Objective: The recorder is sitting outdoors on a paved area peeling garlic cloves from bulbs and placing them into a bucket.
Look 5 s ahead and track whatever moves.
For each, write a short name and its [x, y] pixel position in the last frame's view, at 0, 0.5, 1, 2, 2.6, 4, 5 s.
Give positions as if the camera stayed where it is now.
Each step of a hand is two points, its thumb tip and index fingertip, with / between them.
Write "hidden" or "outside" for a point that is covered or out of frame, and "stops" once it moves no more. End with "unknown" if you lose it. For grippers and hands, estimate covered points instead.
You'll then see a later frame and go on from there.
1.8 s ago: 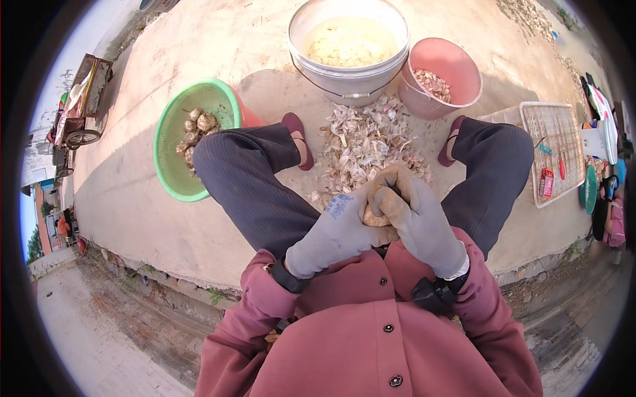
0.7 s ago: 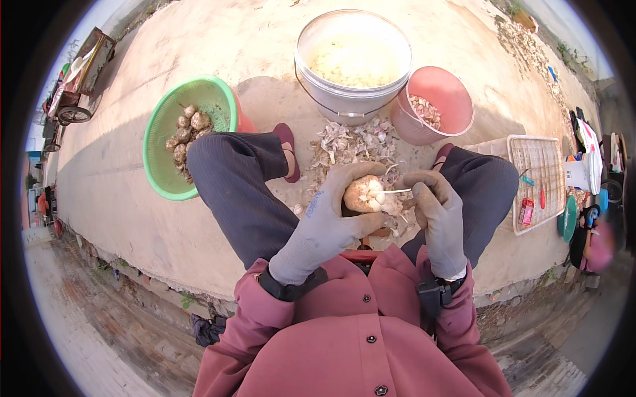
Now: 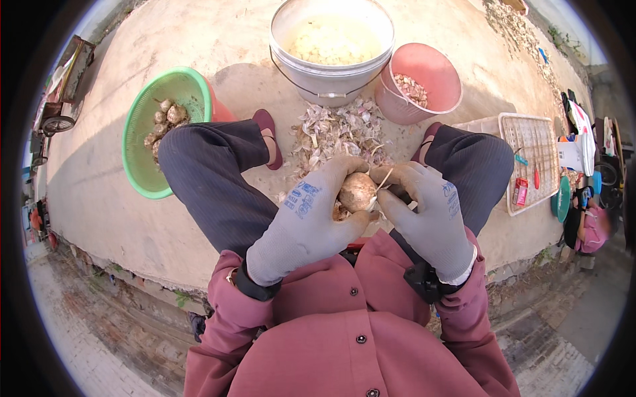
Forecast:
garlic bulb: [358, 192] [361, 198] [341, 185] [336, 183] [350, 195] [348, 193] [352, 204]
left hand: [358, 216]/[361, 166] [368, 216]/[363, 170] [350, 206]/[340, 148] [339, 187]/[330, 154] [345, 214]/[349, 158] [344, 214]/[340, 157] [358, 217]/[351, 162]
right hand: [386, 194]/[383, 176] [383, 190]/[383, 183] [387, 187]/[385, 182] [372, 187]/[372, 177] [379, 194]/[374, 173] [381, 201]/[380, 178] [372, 201]/[373, 193]

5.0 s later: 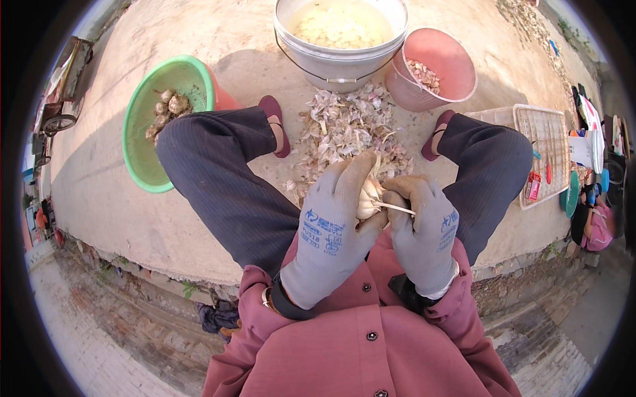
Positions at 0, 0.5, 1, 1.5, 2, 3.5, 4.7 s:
garlic bulb: [368, 198] [358, 208] [361, 205] [365, 207] [370, 213] [364, 201] [374, 218]
left hand: [374, 212]/[368, 154] [365, 225]/[364, 170] [363, 227]/[362, 175] [368, 226]/[368, 169] [375, 238]/[380, 188] [369, 221]/[364, 171] [370, 236]/[393, 193]
right hand: [389, 196]/[391, 187] [397, 186]/[389, 191] [403, 188]/[408, 170] [389, 197]/[388, 187] [412, 175]/[393, 182] [391, 195]/[390, 189] [386, 224]/[371, 207]

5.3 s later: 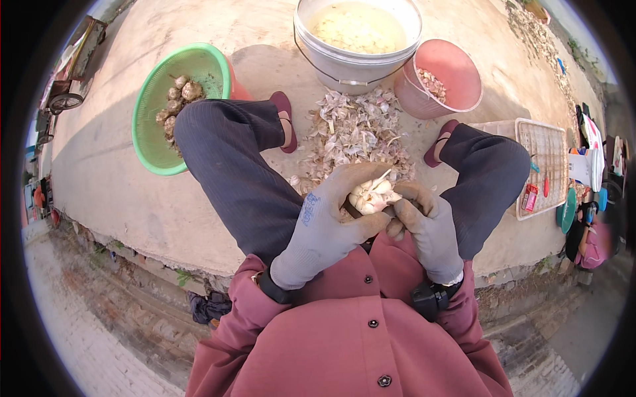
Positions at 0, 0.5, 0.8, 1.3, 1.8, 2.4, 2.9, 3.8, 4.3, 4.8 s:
garlic bulb: [371, 197] [369, 196] [354, 182] [330, 183] [357, 202] [355, 209] [358, 207] [358, 207] [366, 208] [357, 210]
peeled garlic cloves: hidden hidden [386, 198] [388, 194] [393, 210] [393, 202] [394, 195] [385, 200] [386, 206] [388, 212]
left hand: [378, 220]/[378, 169] [377, 218]/[378, 168] [366, 205]/[360, 156] [345, 185]/[339, 157] [360, 212]/[364, 174] [366, 219]/[363, 182] [369, 217]/[368, 180] [361, 219]/[371, 169] [372, 210]/[378, 170] [365, 214]/[372, 189]
right hand: [398, 200]/[386, 191] [392, 187]/[375, 182] [382, 201]/[375, 183] [386, 199]/[379, 190] [372, 198]/[372, 191] [377, 193]/[376, 196] [380, 190]/[369, 196] [363, 204]/[371, 190] [386, 184]/[376, 189] [396, 183]/[371, 196]

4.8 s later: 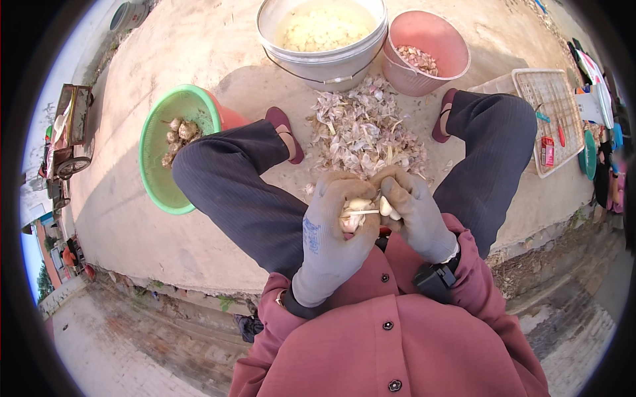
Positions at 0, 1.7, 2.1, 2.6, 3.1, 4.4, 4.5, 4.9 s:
garlic bulb: [356, 213] [377, 199] [378, 196] [365, 192] [355, 195] stops
left hand: [366, 215]/[366, 189] [379, 208]/[373, 164] [381, 205]/[371, 164] [375, 198]/[363, 169] [370, 195]/[366, 176] [368, 195]/[368, 185] stops
right hand: [388, 177]/[369, 195] [377, 180]/[377, 168] [391, 166]/[378, 166] [404, 153]/[375, 161] [407, 165]/[382, 162] [389, 182]/[376, 167] [392, 179]/[380, 161] [400, 189]/[393, 169]

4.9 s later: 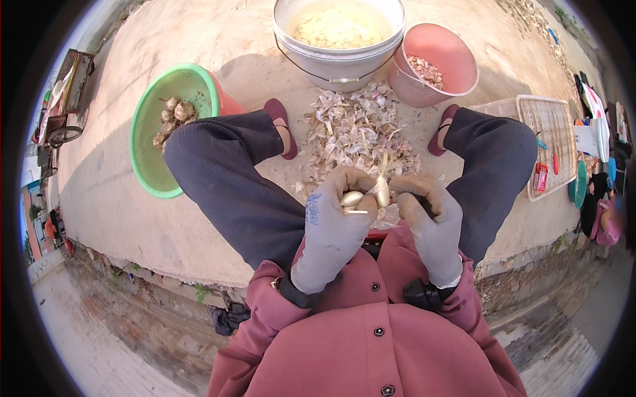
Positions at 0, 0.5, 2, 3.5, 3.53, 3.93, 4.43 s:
garlic bulb: [352, 200] [358, 201] [368, 198] [353, 196] [354, 196] [351, 201] [349, 204]
left hand: [370, 200]/[371, 186] [374, 208]/[379, 194] [382, 200]/[373, 139] [364, 206]/[361, 172] [364, 206]/[362, 173] [366, 205]/[363, 186] [361, 203]/[359, 180]
right hand: [401, 198]/[395, 178] [382, 209]/[374, 193] [367, 199]/[367, 185] [386, 181]/[378, 198] [385, 181]/[378, 196] [389, 180]/[375, 176] [383, 193]/[367, 190]

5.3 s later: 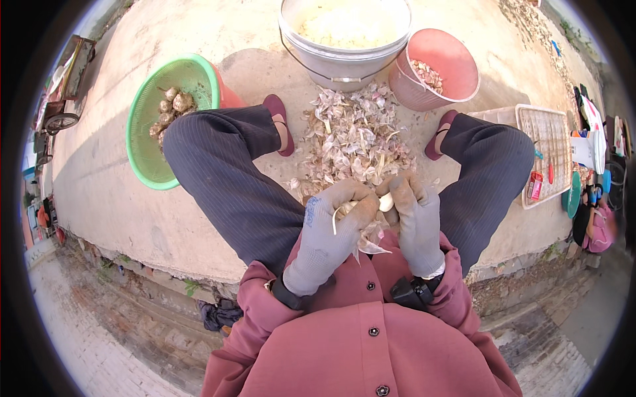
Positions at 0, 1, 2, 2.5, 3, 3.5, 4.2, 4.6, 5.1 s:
garlic bulb: [347, 209] [359, 195] [399, 202] [377, 199] [357, 214] [362, 213] [329, 202] [347, 211] [348, 207]
peeled garlic cloves: [386, 202] [557, 31] hidden hidden hidden hidden hidden hidden hidden
pink-tinged garlic clove: hidden hidden hidden [400, 199] [400, 198] [390, 199] [403, 192] [390, 208] [389, 204]
left hand: [371, 206]/[373, 202] [372, 206]/[362, 158] [396, 222]/[395, 158] [386, 218]/[384, 167] [378, 210]/[373, 201] [379, 208]/[379, 203] [351, 198]/[353, 191] [376, 204]/[377, 199] [380, 194]/[384, 199]

